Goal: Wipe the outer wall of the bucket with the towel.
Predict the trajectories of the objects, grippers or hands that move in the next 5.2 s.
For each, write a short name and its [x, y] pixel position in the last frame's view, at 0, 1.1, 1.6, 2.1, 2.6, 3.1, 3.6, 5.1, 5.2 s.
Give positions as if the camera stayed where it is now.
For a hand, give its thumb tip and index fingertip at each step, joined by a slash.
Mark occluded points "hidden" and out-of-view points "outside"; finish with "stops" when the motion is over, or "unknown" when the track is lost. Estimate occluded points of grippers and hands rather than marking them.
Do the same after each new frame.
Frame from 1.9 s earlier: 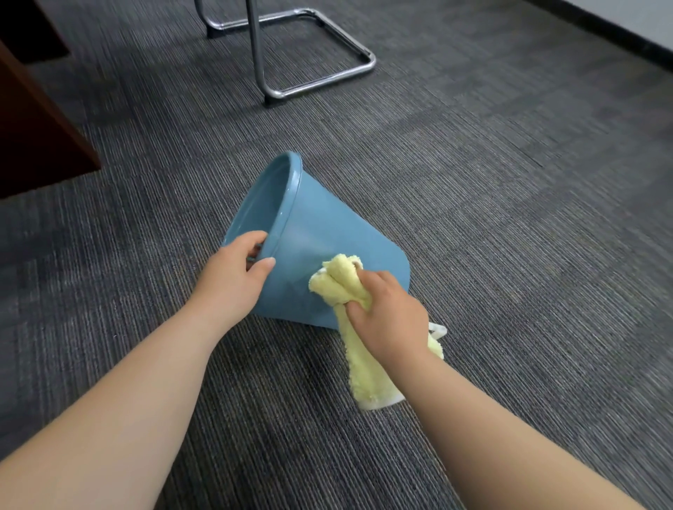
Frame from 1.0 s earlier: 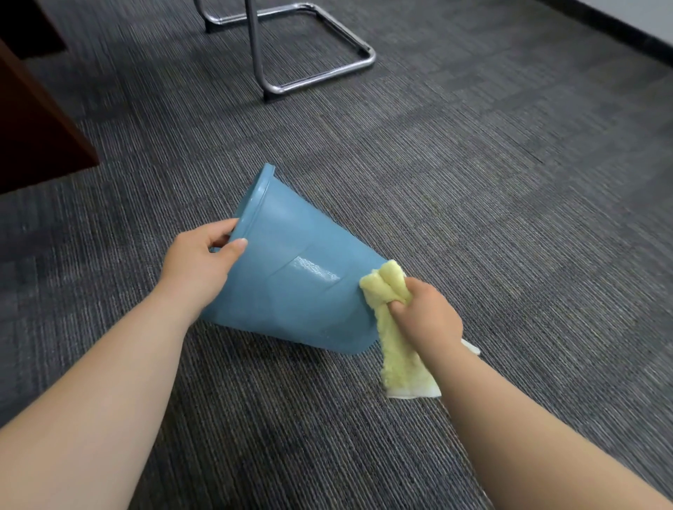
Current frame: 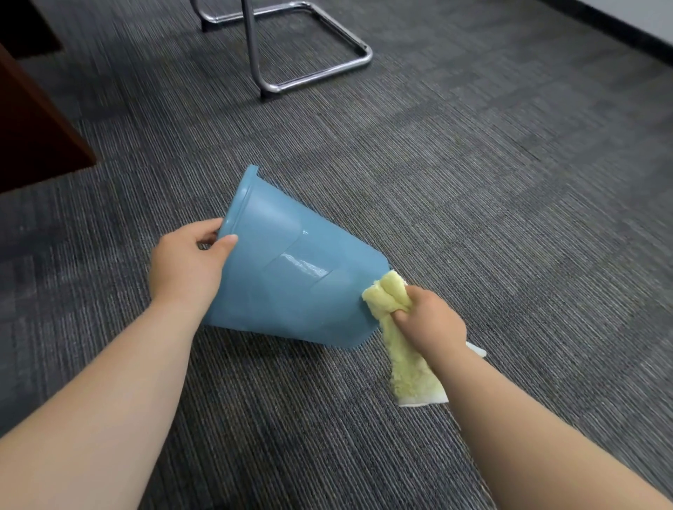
blue plastic bucket: [288, 266] [299, 247] [309, 252] [300, 252] [289, 251] [295, 249] [298, 253] [295, 250] [292, 251]
yellow towel: [402, 336] [353, 282] [364, 267] [348, 281] [340, 289] [347, 302] [374, 302] [410, 314] [408, 312]
left hand: [229, 228]/[224, 214] [287, 265]/[298, 223] [282, 256]/[302, 223] [273, 256]/[283, 222] [258, 251]/[266, 211] [253, 246]/[261, 207] [257, 244]/[265, 209] [238, 270]/[242, 197] [231, 280]/[239, 200]
right hand: [399, 307]/[399, 298] [335, 251]/[345, 223] [355, 234]/[362, 223] [330, 256]/[337, 228] [322, 261]/[326, 234] [327, 279]/[326, 251] [358, 278]/[361, 253] [400, 286]/[404, 277] [398, 284]/[402, 275]

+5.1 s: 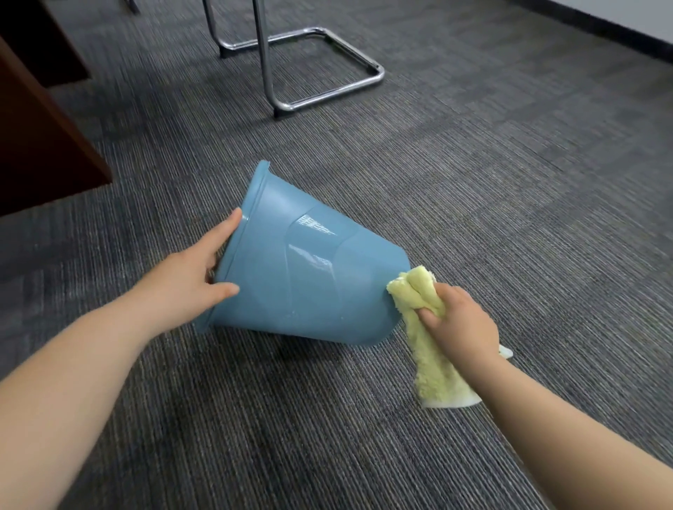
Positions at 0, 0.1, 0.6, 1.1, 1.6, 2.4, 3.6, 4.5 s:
blue plastic bucket: [302, 263] [298, 264] [302, 267] [314, 263] [319, 261] [313, 262] [307, 266] [314, 257]
yellow towel: [431, 336] [429, 334] [435, 332] [384, 291] [387, 288] [399, 309] [444, 340] [443, 339]
left hand: [240, 285]/[245, 205] [232, 297]/[241, 208] [245, 264]/[246, 219] [275, 262]/[283, 225] [297, 262]/[307, 229] [272, 255]/[268, 206] [252, 250]/[244, 208] [258, 268]/[249, 195]
right hand: [419, 304]/[424, 294] [417, 302]/[421, 292] [426, 299]/[431, 296] [367, 256]/[375, 231] [371, 253]/[379, 227] [380, 276]/[382, 250] [432, 306]/[436, 300] [434, 306]/[436, 301]

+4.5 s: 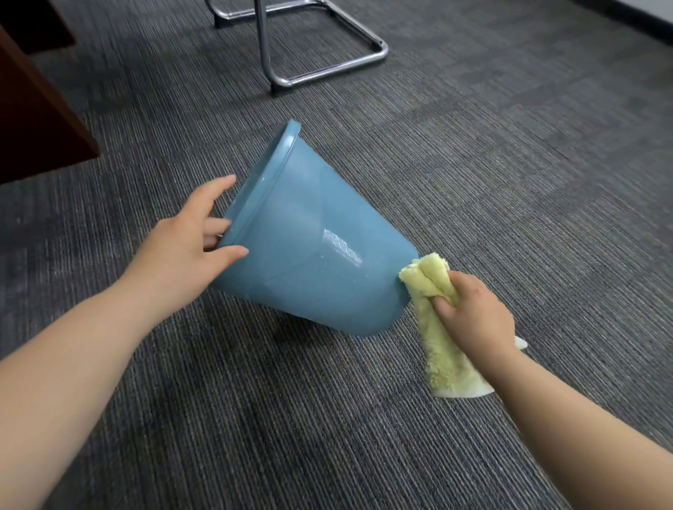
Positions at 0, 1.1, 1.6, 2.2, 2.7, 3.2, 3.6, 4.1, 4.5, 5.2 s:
blue plastic bucket: [310, 237] [309, 244] [305, 246] [307, 247] [293, 248] [286, 250] stops
yellow towel: [442, 326] [366, 279] [370, 277] [376, 288] [378, 300] [399, 305] [396, 316] [405, 331] [421, 328] [436, 318]
left hand: [250, 247]/[241, 167] [262, 238]/[282, 168] [265, 234]/[285, 181] [259, 225]/[278, 173] [242, 225]/[249, 162] [227, 224]/[228, 160] [224, 222]/[226, 159] [221, 220]/[220, 158] [210, 221]/[203, 173] [230, 246]/[233, 178]
right hand: [433, 292]/[436, 287] [343, 244]/[345, 207] [345, 244]/[349, 215] [356, 258]/[354, 226] [358, 269]/[357, 242] [382, 275]/[381, 248] [376, 289]/[372, 263] [384, 307]/[378, 281] [405, 296]/[403, 277] [422, 283]/[424, 282]

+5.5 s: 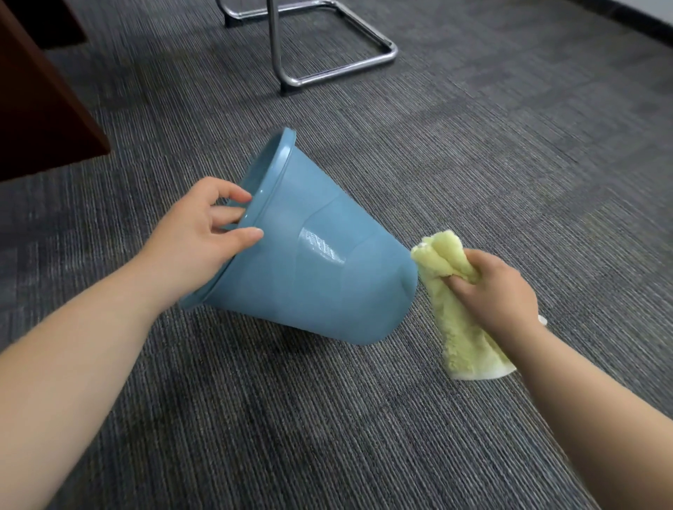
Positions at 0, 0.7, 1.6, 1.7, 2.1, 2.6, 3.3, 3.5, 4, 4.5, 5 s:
blue plastic bucket: [306, 247] [314, 238] [306, 239] [305, 239] [303, 238] [302, 239] [296, 238] [293, 239] [290, 242] [301, 234] [294, 253]
yellow towel: [459, 307] [359, 269] [370, 296] [379, 285] [379, 299] [396, 309] [408, 306] [435, 312] [419, 315] [431, 322] [445, 319]
left hand: [262, 227]/[254, 202] [272, 234]/[291, 166] [256, 224]/[267, 159] [257, 226]/[267, 160] [252, 226]/[261, 161] [246, 223]/[250, 153] [244, 220]/[247, 152] [234, 221]/[236, 156] [237, 228]/[229, 167] [234, 246]/[233, 175] [244, 215]/[229, 189]
right hand: [443, 271]/[445, 264] [342, 238]/[334, 204] [343, 274]/[334, 242] [356, 259]/[350, 231] [355, 277]/[344, 245] [374, 293]/[367, 264] [390, 288]/[383, 262] [416, 279]/[417, 266] [402, 288]/[397, 266] [415, 286]/[416, 277] [430, 283]/[433, 283]

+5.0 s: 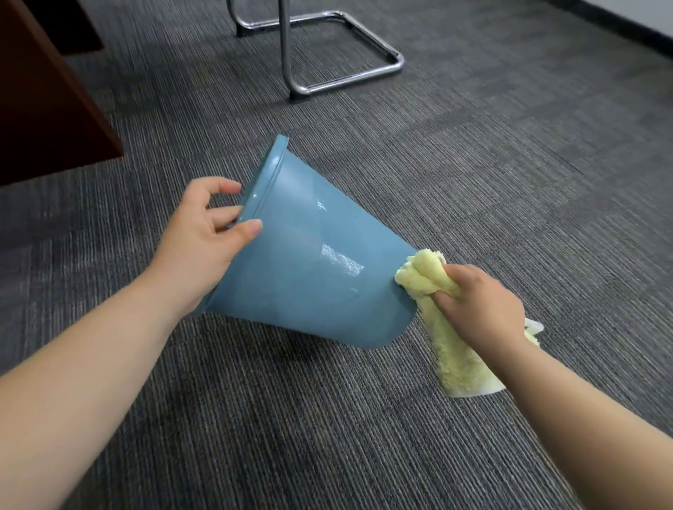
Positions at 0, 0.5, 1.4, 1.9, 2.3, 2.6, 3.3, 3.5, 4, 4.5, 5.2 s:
blue plastic bucket: [305, 252] [321, 249] [337, 234] [334, 235] [328, 232] [320, 233] [324, 235] [318, 235] stops
yellow towel: [450, 322] [455, 314] [390, 265] [387, 280] [379, 299] [406, 289] [401, 318] [415, 307] [427, 311] [439, 317] [442, 320]
left hand: [258, 216]/[245, 190] [271, 258]/[287, 171] [303, 236]/[314, 189] [300, 233]/[312, 193] [286, 229]/[288, 182] [278, 229]/[280, 187] [274, 226]/[274, 183] [270, 226]/[267, 177] [263, 224]/[259, 177] [255, 222]/[251, 180] [246, 256]/[246, 215]
right hand: [435, 286]/[438, 286] [441, 278]/[443, 277] [372, 245]/[372, 213] [371, 263]/[368, 235] [362, 296]/[358, 266] [388, 265]/[389, 238] [386, 305]/[383, 280] [398, 284]/[396, 260] [411, 287]/[409, 264] [426, 284]/[424, 268] [433, 286]/[435, 281]

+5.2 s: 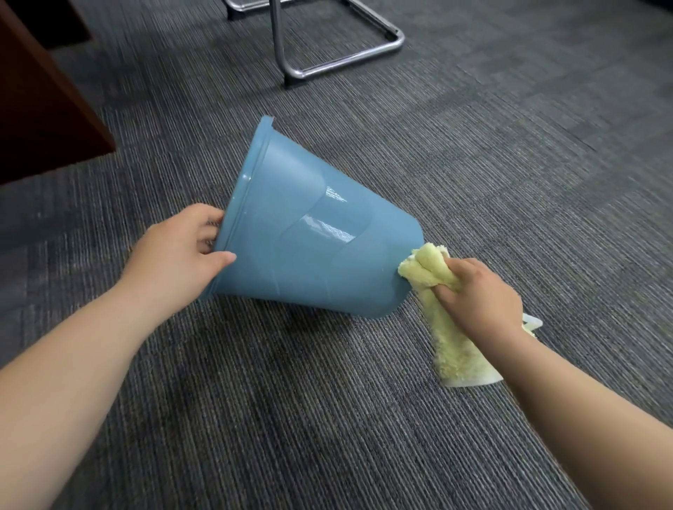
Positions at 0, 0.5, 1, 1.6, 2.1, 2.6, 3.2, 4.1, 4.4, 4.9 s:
blue plastic bucket: [305, 228] [307, 243] [309, 233] [314, 231] [307, 232] [301, 233] stops
yellow towel: [447, 314] [460, 313] [421, 271] [388, 249] [379, 257] [381, 280] [386, 295] [413, 308] [394, 324] [409, 295]
left hand: [234, 254]/[232, 209] [259, 220]/[253, 193] [258, 233]/[278, 153] [275, 251]/[302, 172] [271, 241]/[284, 164] [263, 235]/[269, 154] [253, 233]/[252, 149] [245, 236]/[247, 160] [239, 232]/[240, 155] [254, 236]/[257, 158]
right hand: [436, 279]/[439, 273] [447, 277]/[447, 268] [407, 237]/[408, 212] [370, 212]/[371, 182] [360, 224]/[358, 191] [360, 248]/[355, 216] [367, 269]/[365, 237] [398, 273]/[404, 240] [377, 294]/[377, 264] [400, 261]/[401, 236]

